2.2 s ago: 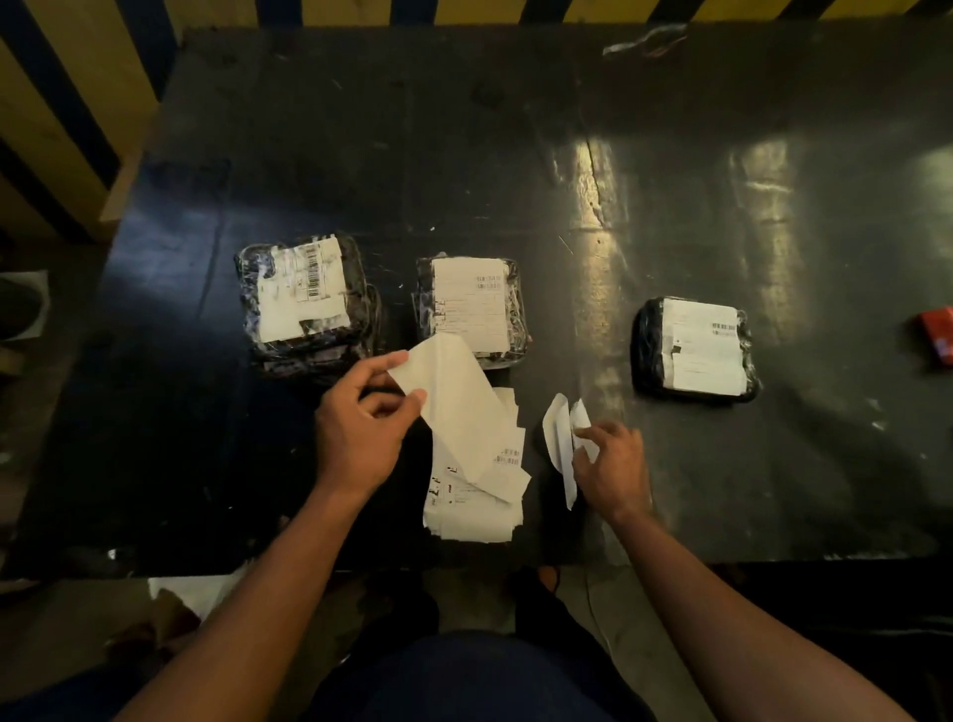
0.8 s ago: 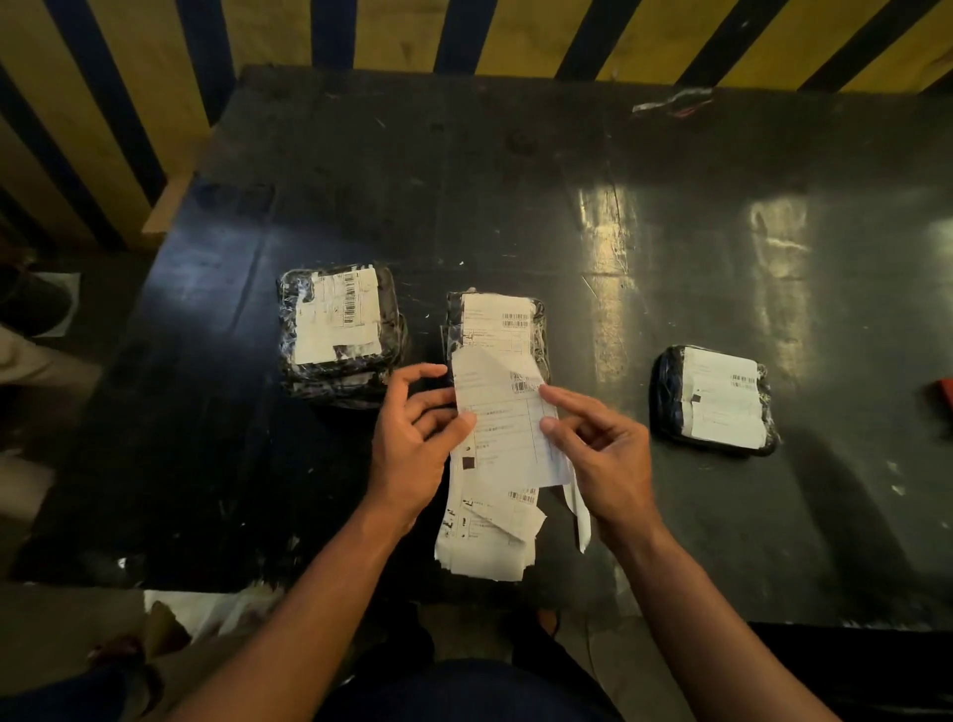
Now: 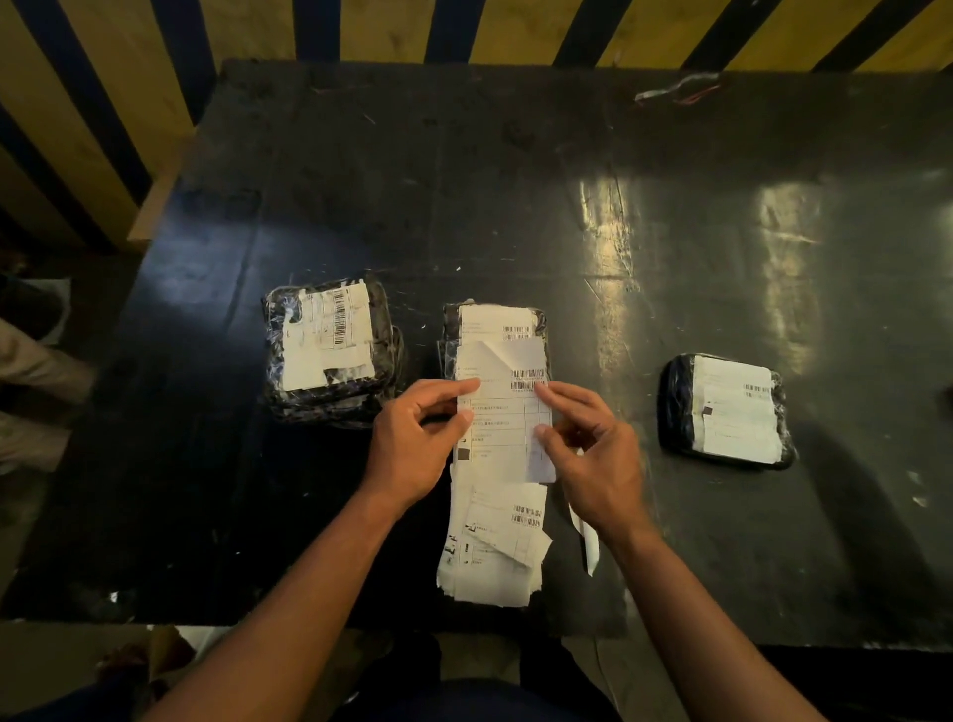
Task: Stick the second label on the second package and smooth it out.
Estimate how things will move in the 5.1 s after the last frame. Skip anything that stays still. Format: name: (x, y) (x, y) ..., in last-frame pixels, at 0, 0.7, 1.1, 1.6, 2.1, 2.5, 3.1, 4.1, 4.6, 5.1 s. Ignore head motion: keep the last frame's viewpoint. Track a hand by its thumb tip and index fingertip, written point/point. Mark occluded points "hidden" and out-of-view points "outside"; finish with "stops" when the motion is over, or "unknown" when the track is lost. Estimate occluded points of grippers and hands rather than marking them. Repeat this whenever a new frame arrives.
white barcode shipping label: (503, 409) (505, 344) (497, 350) (494, 351) (494, 352) (488, 352) (497, 355) stops
left hand: (466, 417)/(474, 384) (473, 356)/(481, 320) (469, 360)/(474, 323) (470, 363)/(474, 325) (468, 370)/(472, 331) (473, 373)/(475, 328) (474, 377)/(473, 329) (476, 379)/(473, 333) (473, 379)/(469, 331) (472, 452)/(472, 390)
right hand: (537, 430)/(540, 390) (531, 354)/(534, 326) (520, 359)/(527, 331) (511, 361)/(521, 331) (516, 384)/(514, 341) (494, 362)/(496, 300) (534, 373)/(537, 333) (541, 442)/(539, 395) (531, 441)/(526, 391) (516, 422)/(509, 371)

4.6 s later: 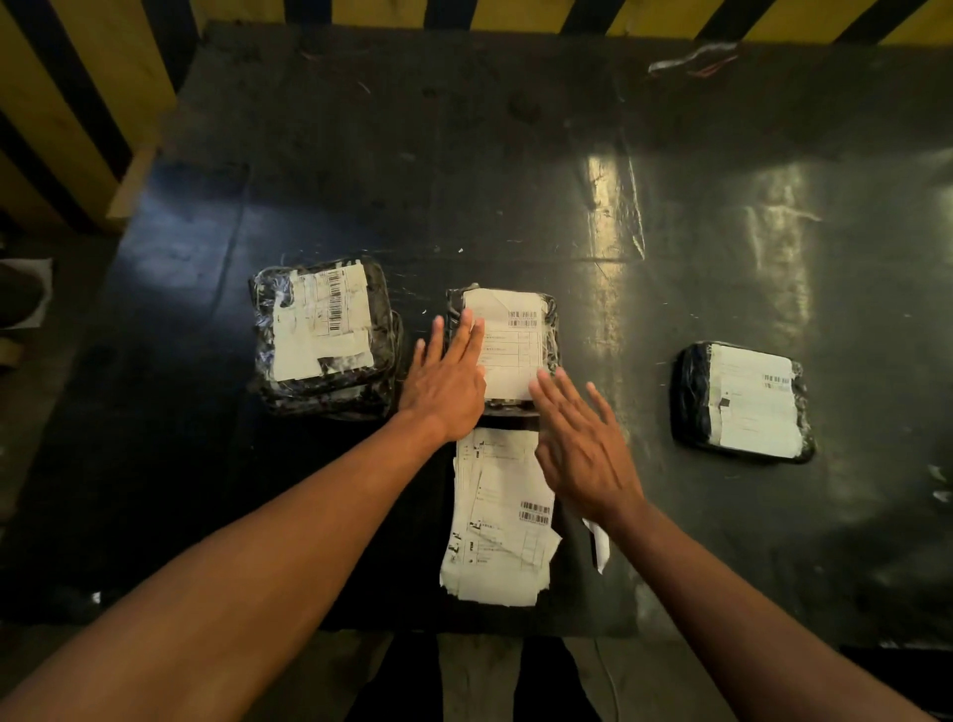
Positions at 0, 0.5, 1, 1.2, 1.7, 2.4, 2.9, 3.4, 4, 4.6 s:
white barcode shipping label: (505, 344) (505, 344) (505, 344) (505, 344) (505, 344) (505, 344) (504, 335) (509, 313) (666, 338) (818, 390)
black plastic-wrapped package: (503, 348) (503, 348) (503, 348) (503, 348) (503, 348) (503, 348) (504, 342) (509, 324) (658, 342) (805, 392)
left hand: (479, 369)/(475, 317) (478, 447)/(479, 381) (479, 407)/(475, 350) (501, 383)/(505, 326) (510, 354)/(510, 304) (501, 339)/(476, 282) (486, 359)/(464, 307) (494, 326)/(465, 286) (632, 381)/(614, 302) (763, 435)/(751, 362)
right hand: (542, 435)/(536, 382) (526, 414)/(518, 360) (525, 412)/(518, 359) (524, 417)/(517, 358) (522, 416)/(517, 358) (522, 395)/(522, 350) (518, 359)/(536, 311) (528, 333)/(547, 294) (669, 381)/(693, 317) (797, 428)/(818, 377)

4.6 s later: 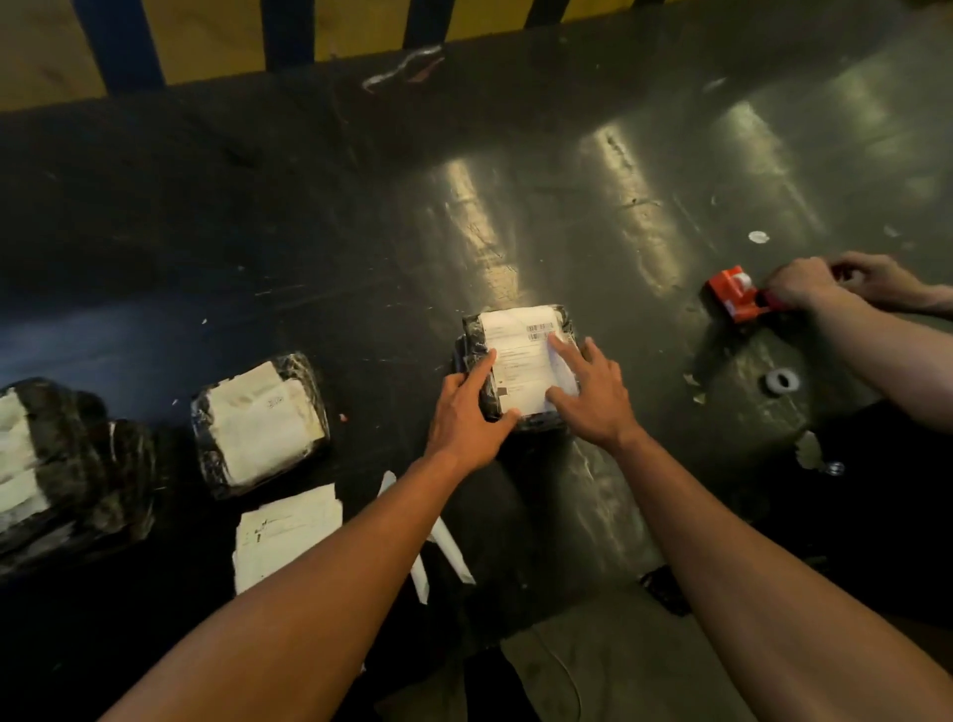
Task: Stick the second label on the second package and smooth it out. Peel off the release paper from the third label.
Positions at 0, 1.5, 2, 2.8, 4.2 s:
white barcode shipping label: (529, 359) (512, 379) stops
black plastic-wrapped package: (524, 363) (507, 388) stops
creased white barcode shipping label: hidden (300, 542) (230, 545) (193, 534) outside
left hand: (514, 413)/(487, 347) (252, 609)/(212, 553) (212, 573)/(210, 537) (146, 568)/(90, 546) outside
right hand: (545, 393)/(551, 339) (323, 543)/(337, 504) (262, 540)/(269, 539) (224, 485)/(224, 481) (73, 537)/(51, 498)

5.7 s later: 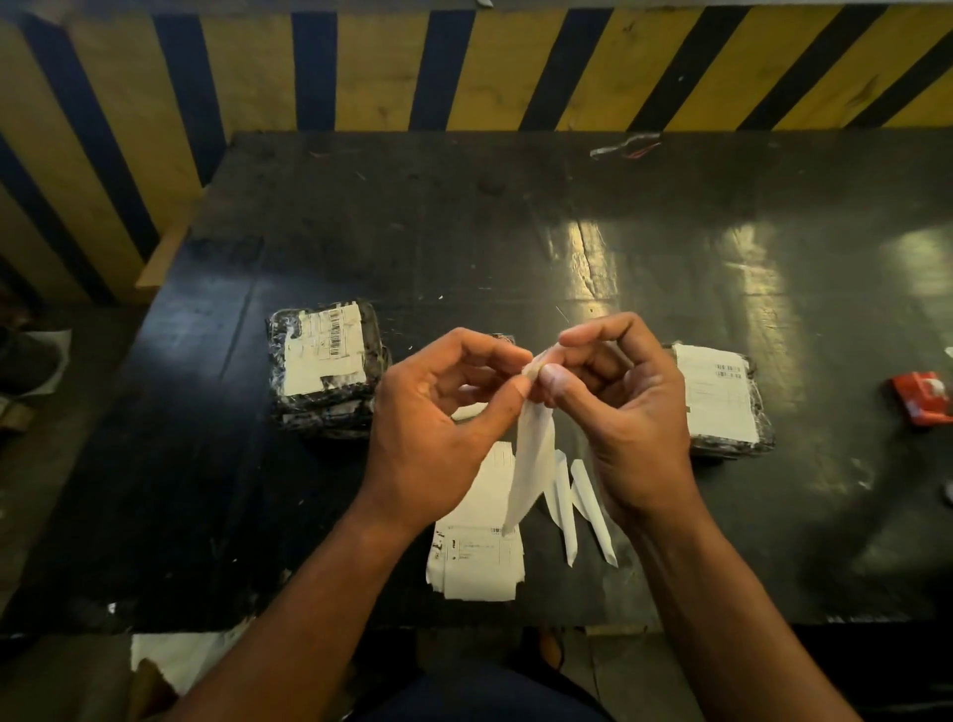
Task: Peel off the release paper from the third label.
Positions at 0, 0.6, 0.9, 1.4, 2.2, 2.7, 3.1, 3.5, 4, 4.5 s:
creased white barcode shipping label: (533, 439) (511, 403) (501, 369) (480, 376) (436, 425) (494, 434) (501, 420) (481, 392) (498, 408) (491, 415)
folded white release paper: hidden hidden (519, 406) (538, 383) (640, 430) (609, 473) (614, 501) (614, 501) (614, 501) hidden
left hand: (529, 383)/(523, 356) (490, 374)/(502, 347) (507, 389)/(483, 343) (473, 399)/(442, 357) (400, 429)/(381, 390) (457, 431)/(443, 387) (469, 419)/(453, 377) (475, 420)/(453, 381) (447, 403)/(410, 357) (467, 429)/(468, 392)
right hand: (545, 373)/(563, 349) (538, 368)/(531, 363) (527, 379)/(525, 364) (543, 386)/(579, 344) (644, 446)/(671, 409) (597, 501)/(602, 474) (542, 441)/(553, 422) (498, 452)/(487, 435) (524, 416)/(518, 388) (523, 437)/(523, 408)

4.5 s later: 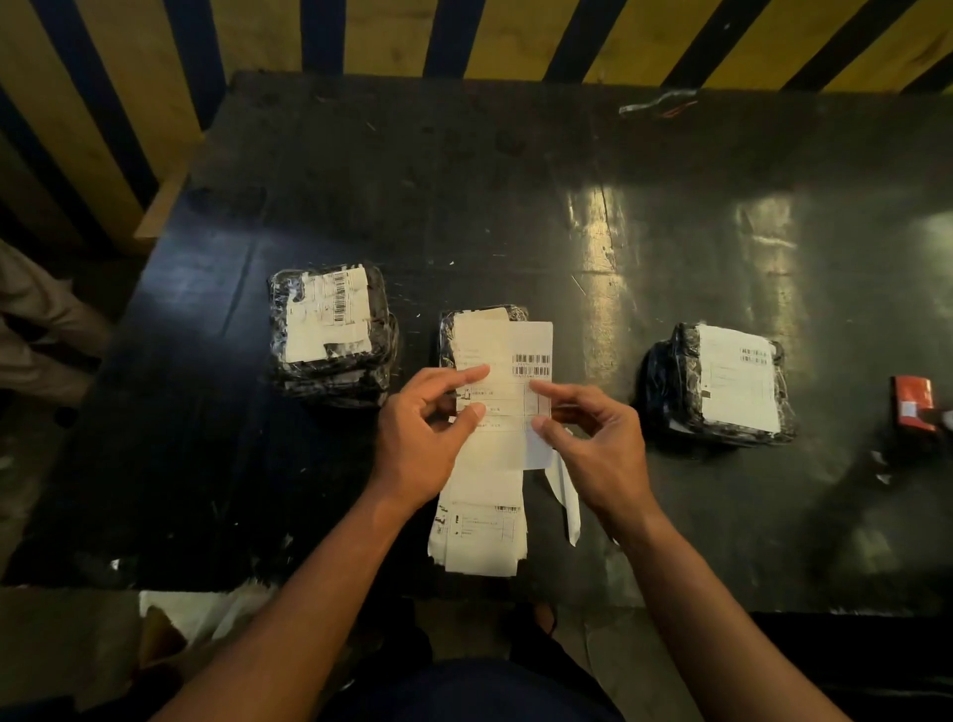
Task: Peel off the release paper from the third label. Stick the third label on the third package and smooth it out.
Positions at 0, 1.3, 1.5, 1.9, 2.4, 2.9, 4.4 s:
creased white barcode shipping label: (503, 395) (494, 343) (492, 342) stops
left hand: (478, 409)/(480, 370) (472, 353)/(470, 321) (466, 349)/(466, 318) (467, 352)/(465, 322) (467, 355)/(464, 324) (463, 365)/(468, 330) (470, 362)/(473, 327)
right hand: (537, 420)/(538, 388) (512, 348)/(520, 328) (511, 352)/(518, 330) (508, 349)/(515, 327) (504, 354)/(510, 330) (512, 358)/(523, 332) (498, 366)/(492, 339)

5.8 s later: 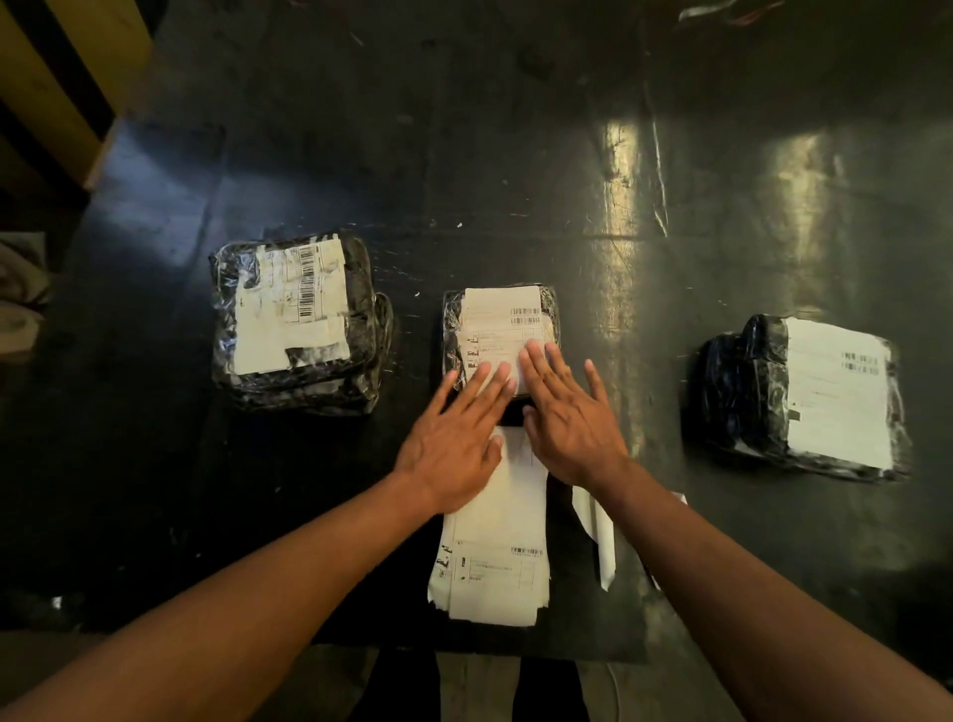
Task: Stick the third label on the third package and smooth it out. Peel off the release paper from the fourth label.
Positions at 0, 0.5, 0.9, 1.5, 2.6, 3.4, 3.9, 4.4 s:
creased white barcode shipping label: (502, 339) (502, 339) (502, 339) (502, 339) (558, 358) (889, 384) (898, 390) (898, 390)
black plastic-wrapped package: (500, 344) (500, 344) (500, 344) (500, 344) (553, 359) (870, 387) (885, 393) (885, 393)
left hand: (501, 431)/(505, 374) (502, 412)/(498, 359) (506, 393)/(509, 335) (506, 343)/(497, 289) (533, 390)/(507, 318) (845, 420)/(833, 337) (481, 526)/(470, 476) (465, 558)/(466, 491)
right hand: (528, 403)/(527, 351) (524, 410)/(528, 349) (521, 413)/(527, 348) (523, 414)/(527, 348) (581, 369)/(590, 324) (910, 403)/(937, 349) (606, 527)/(606, 499) (525, 522)/(554, 508)

